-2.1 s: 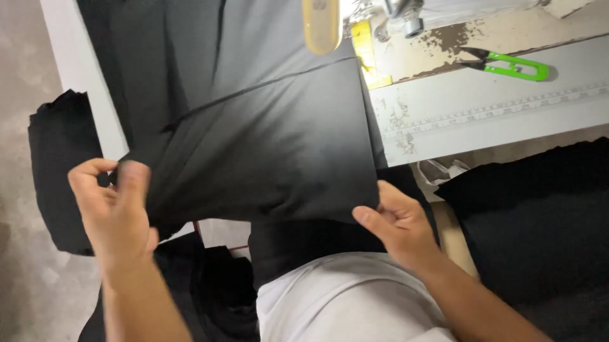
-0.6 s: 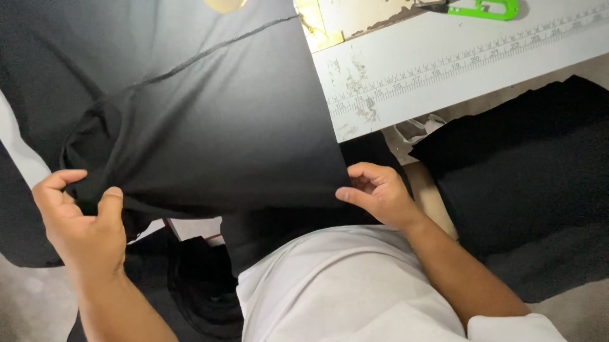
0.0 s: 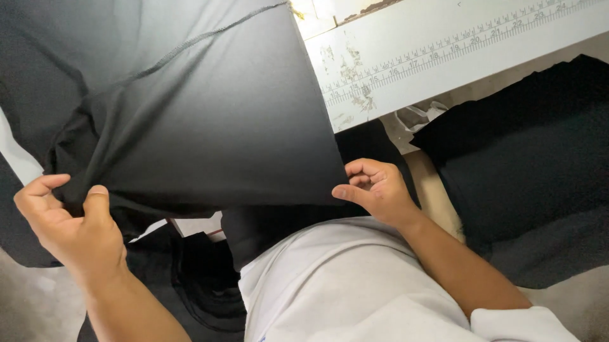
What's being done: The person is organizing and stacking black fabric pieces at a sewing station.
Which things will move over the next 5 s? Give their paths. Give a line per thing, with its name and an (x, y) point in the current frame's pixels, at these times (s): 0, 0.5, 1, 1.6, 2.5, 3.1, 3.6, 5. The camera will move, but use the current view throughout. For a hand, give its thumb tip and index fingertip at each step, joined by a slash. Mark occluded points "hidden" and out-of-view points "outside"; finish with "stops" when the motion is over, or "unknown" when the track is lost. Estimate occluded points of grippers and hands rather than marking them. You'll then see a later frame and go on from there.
black fabric garment with seam: (181, 100) (179, 103) (183, 110) (176, 109) (156, 93) (147, 61) (117, 30) outside
left hand: (96, 196)/(65, 185) (105, 183)/(59, 173) (112, 185)/(67, 178) (112, 180)/(72, 177) (102, 181)/(51, 163) (84, 158)/(34, 134) (48, 91)/outside outside
right hand: (334, 189)/(347, 187) (332, 195)/(332, 180) (335, 197)/(348, 207) (333, 192)/(354, 203) (349, 201)/(362, 200) (345, 191)/(350, 184) (327, 127)/(332, 115) outside

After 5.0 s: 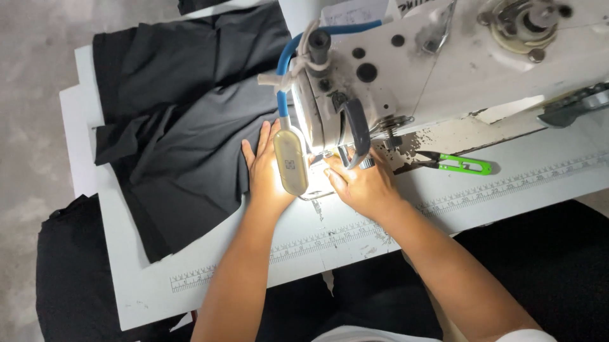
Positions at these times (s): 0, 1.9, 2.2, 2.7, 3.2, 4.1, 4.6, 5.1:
black fabric garment with seam: (186, 123) outside (307, 273) (356, 299) outside hidden hidden hidden
left hand: (313, 158)/(290, 131) (84, 254)/(58, 247) (203, 191)/(192, 207) unknown
right hand: (331, 166)/(330, 160) (409, 313)/(413, 295) (424, 280)/(425, 263) outside outside outside unknown

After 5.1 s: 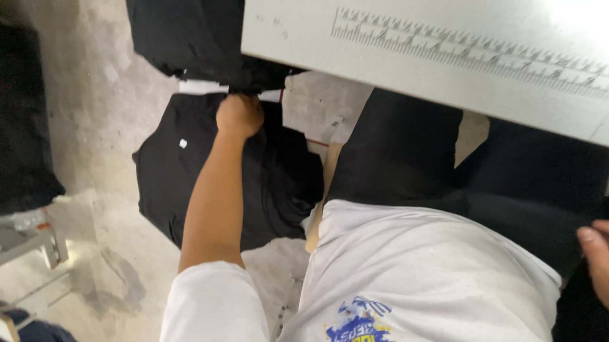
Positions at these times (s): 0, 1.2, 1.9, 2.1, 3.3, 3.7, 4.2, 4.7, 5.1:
folded black fabric panel with white sticker: (195, 166) (517, 106) outside outside outside stops
black fabric piece with seam: hidden hidden hidden hidden (162, 7) (38, 8) outside outside (568, 50)
left hand: (251, 109)/(251, 111) outside outside outside outside (122, 166)/(149, 154) unknown
right hand: (581, 231)/(590, 223) (580, 201)/(596, 172) outside outside outside (408, 187)/(461, 101) unknown

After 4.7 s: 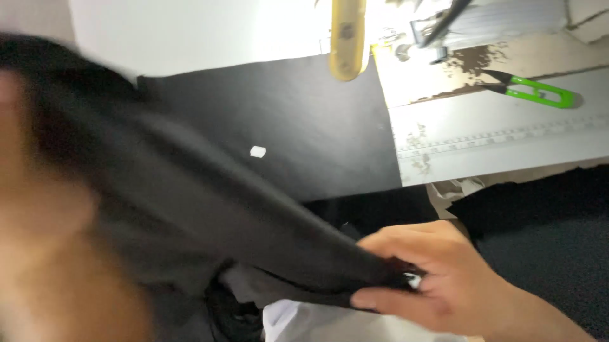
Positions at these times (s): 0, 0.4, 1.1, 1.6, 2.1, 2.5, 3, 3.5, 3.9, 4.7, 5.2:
black fabric piece with seam: (190, 190) (304, 168) (303, 158) (294, 170) (295, 171) (294, 169) (293, 169) (290, 170) (285, 166) stops
left hand: (58, 143)/(9, 102) (313, 82)/(297, 85) (336, 66)/(327, 54) (338, 83)/(332, 76) (319, 89)/(308, 92) (324, 80)/(315, 87) (317, 70)/(314, 78) (285, 168)/(259, 153) (265, 160)/(263, 173) (265, 144)/(254, 155) (261, 147)/(255, 158)
right hand: (354, 300)/(353, 266) (396, 221)/(398, 221) (391, 209)/(390, 211) (386, 239)/(398, 246) (384, 239)/(393, 229) (382, 233)/(395, 239) (381, 223)/(405, 234) (380, 234)/(391, 238) (378, 240)/(384, 232) (380, 231)/(380, 219) (376, 230)/(380, 231)

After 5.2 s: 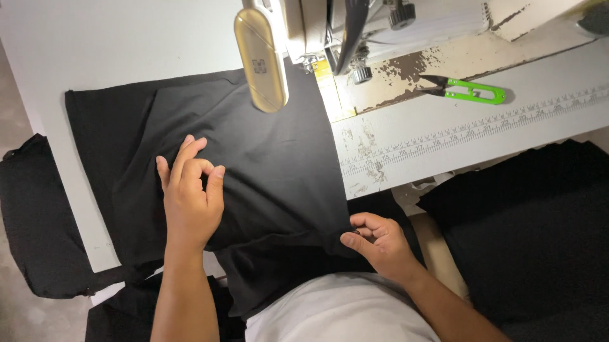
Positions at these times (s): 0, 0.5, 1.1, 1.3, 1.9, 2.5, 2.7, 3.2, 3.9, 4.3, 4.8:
folded black fabric panel with white sticker: (107, 152) (107, 152) (75, 69) (71, 52) stops
black fabric piece with seam: (243, 185) (239, 181) (223, 136) (229, 125) (223, 113) (215, 122) (217, 131) (223, 127) (205, 141) (224, 140) (222, 141)
left hand: (217, 169)/(212, 181) (230, 172)/(212, 173) (213, 111)/(196, 115) (198, 89)/(190, 100) (183, 98)/(161, 96) (92, 215)/(100, 236) (133, 215)/(108, 210) (142, 206)/(123, 203) (122, 200)/(117, 183) (156, 202)/(156, 193) (147, 209)/(134, 207)
right hand: (344, 235)/(349, 235) (347, 242)/(354, 239) (332, 175)/(340, 161) (326, 153)/(334, 137) (318, 133)/(333, 105) (299, 201)/(331, 185) (307, 226)/(325, 227) (348, 233)/(385, 237) (258, 271)/(249, 255) (332, 251)/(368, 271) (349, 238)/(368, 234)

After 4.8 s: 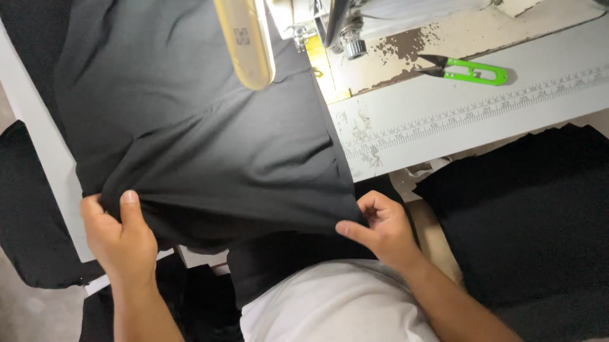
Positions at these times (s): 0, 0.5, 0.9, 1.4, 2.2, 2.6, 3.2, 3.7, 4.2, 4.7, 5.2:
folded black fabric panel with white sticker: (33, 43) (33, 43) (33, 43) (33, 43) (33, 43) (33, 43) (33, 43) (33, 43) outside outside outside
black fabric piece with seam: (205, 123) (197, 117) (195, 116) (203, 130) (209, 123) (211, 131) (208, 134) (208, 125) (198, 96) (177, 55) outside
left hand: (126, 195)/(112, 193) (124, 188)/(115, 186) (122, 185)/(112, 184) (139, 190)/(126, 217) (133, 201)/(126, 219) (122, 199)/(116, 215) (127, 198)/(118, 207) (131, 196)/(125, 215) (110, 145)/(102, 159) (85, 82)/(76, 100) (109, 23)/outside
right hand: (338, 226)/(358, 221) (336, 216)/(371, 229) (328, 215)/(365, 220) (345, 254)/(377, 260) (348, 236)/(350, 245) (351, 241)/(359, 246) (359, 253)/(360, 241) (363, 261)/(364, 251) (352, 214)/(352, 199) (331, 149)/(332, 131) (312, 87)/(311, 76)

